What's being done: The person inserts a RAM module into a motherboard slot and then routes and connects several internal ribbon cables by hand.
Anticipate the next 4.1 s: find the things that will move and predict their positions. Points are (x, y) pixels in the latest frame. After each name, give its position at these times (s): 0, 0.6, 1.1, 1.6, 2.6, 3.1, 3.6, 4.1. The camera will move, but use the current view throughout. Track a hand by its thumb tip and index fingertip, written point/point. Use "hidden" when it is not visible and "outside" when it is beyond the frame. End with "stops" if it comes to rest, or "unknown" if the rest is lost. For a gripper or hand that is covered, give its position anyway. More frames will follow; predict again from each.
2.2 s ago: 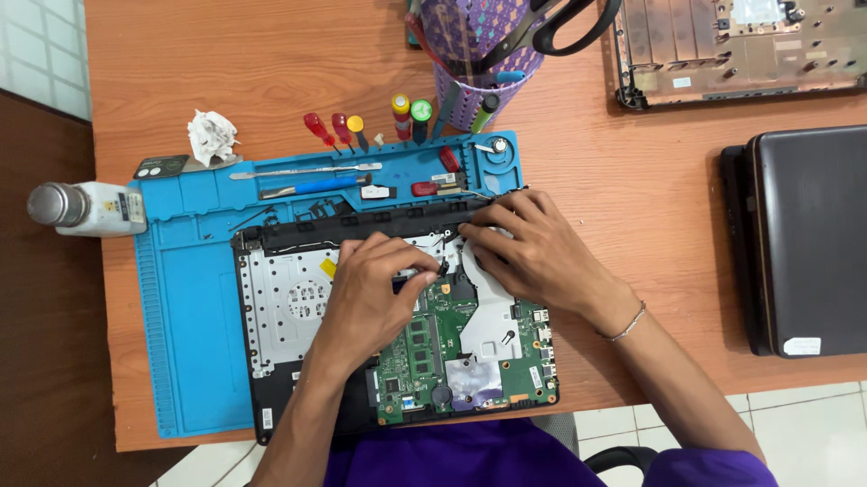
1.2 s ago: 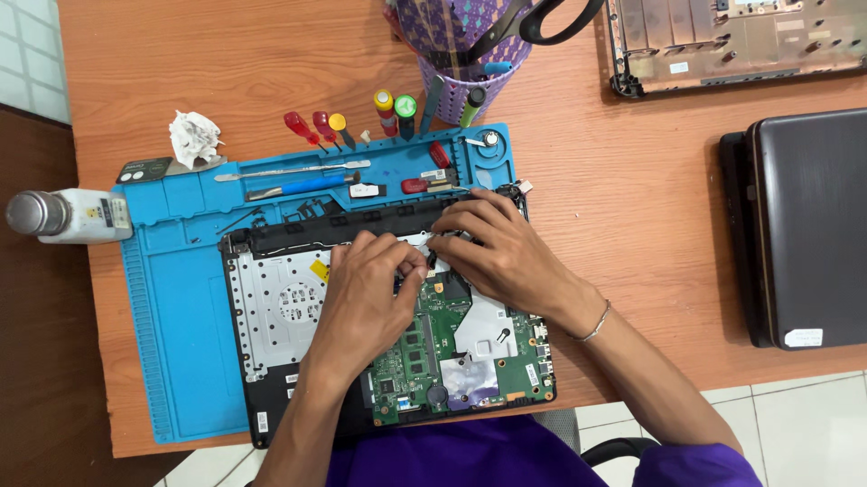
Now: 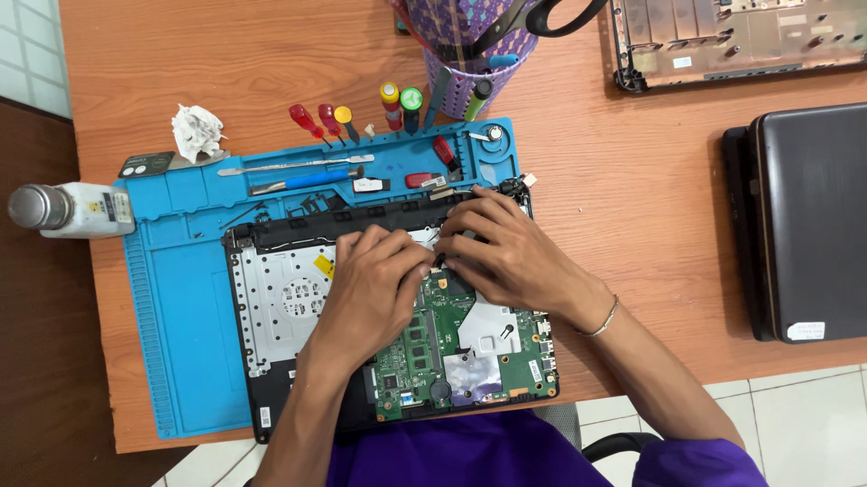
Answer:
left hand: (427, 269)/(430, 262) (442, 280)/(433, 269) (437, 276)/(428, 264) (434, 285)/(424, 267) (434, 282)/(425, 274) (433, 282)/(424, 272) (433, 285)/(423, 276) (429, 277)/(424, 264)
right hand: (455, 269)/(443, 252) (455, 269)/(439, 244) (460, 273)/(443, 251) (452, 282)/(457, 262) (448, 284)/(445, 271) (448, 287)/(446, 273) (447, 287)/(446, 274) (473, 259)/(467, 246)

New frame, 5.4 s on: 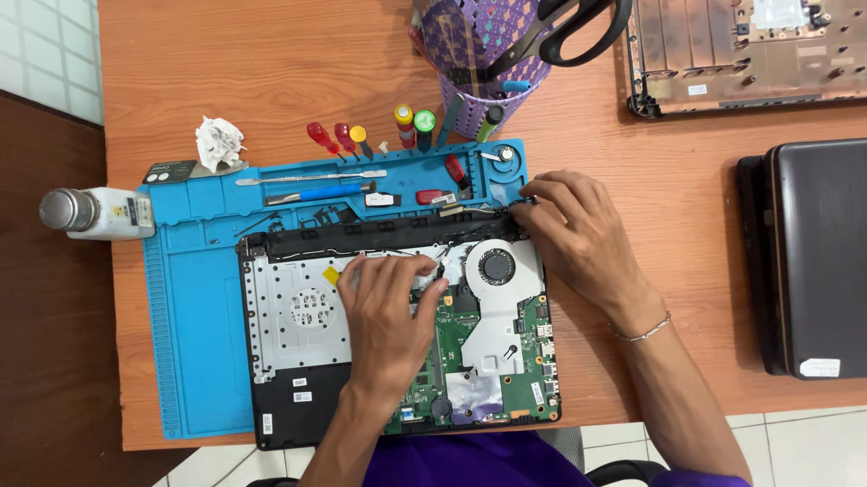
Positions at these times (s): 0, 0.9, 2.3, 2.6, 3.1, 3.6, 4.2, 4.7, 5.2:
black cable with white plug: (527, 202) (525, 227) (528, 210) (527, 211) (526, 211) (525, 214) (544, 235) stops
left hand: (441, 283)/(430, 270) (431, 260)/(428, 255) (433, 291)/(438, 268) (433, 290)/(440, 266) (430, 287)/(436, 261) (417, 290)/(413, 270) (333, 277)/(339, 261) (403, 274)/(404, 260) (411, 267)/(411, 255)
right hand: (528, 225)/(519, 207) (526, 233)/(531, 231) (506, 239)/(508, 230) (507, 239)/(513, 233) (508, 239)/(512, 227) (502, 253)/(494, 233) (541, 248)/(532, 227) (540, 236)/(540, 223) (544, 244)/(534, 224)

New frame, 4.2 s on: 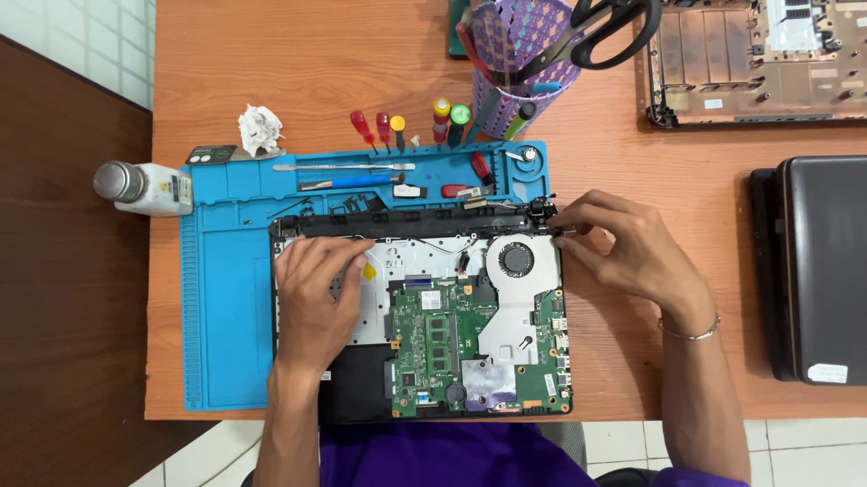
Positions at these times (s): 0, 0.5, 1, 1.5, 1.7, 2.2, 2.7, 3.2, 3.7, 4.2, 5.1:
black cable with white plug: (566, 231) (567, 223) (566, 228) (566, 220) (562, 217) (549, 226) (546, 229) (540, 226) hidden hidden hidden
left hand: (362, 259)/(368, 244) (428, 262)/(430, 249) (437, 255)/(437, 243) (482, 243)/(485, 227) (493, 242)/(492, 233) (479, 237)/(482, 229) (474, 235)/(478, 228) (469, 237)/(479, 228) (451, 223)/(470, 213) (446, 246)/(450, 235) (461, 276)/(463, 245)
right hand: (563, 243)/(555, 223) (562, 231)/(564, 219) (566, 240)/(558, 219) (567, 231)/(563, 211) (566, 228)/(561, 206) (558, 234)/(554, 223) (551, 235)/(553, 223) (550, 236)/(549, 224) (541, 240)/(523, 219) stops

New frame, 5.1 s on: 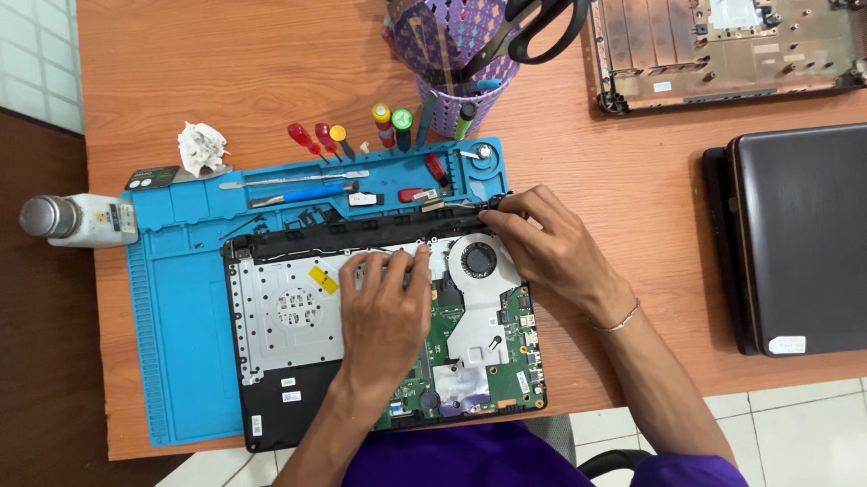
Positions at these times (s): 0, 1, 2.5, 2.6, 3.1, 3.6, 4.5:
left hand: (426, 278)/(425, 246) (425, 283)/(424, 253) (437, 290)/(428, 251) (438, 290)/(429, 253) (438, 289)/(428, 251) (440, 290)/(428, 247) (435, 295)/(422, 250)
right hand: (499, 231)/(486, 214) (475, 231)/(478, 221) (442, 237)/(453, 229) (440, 236)/(441, 224) (441, 231)/(448, 224) (437, 232)/(437, 219) (433, 234)/(438, 227)

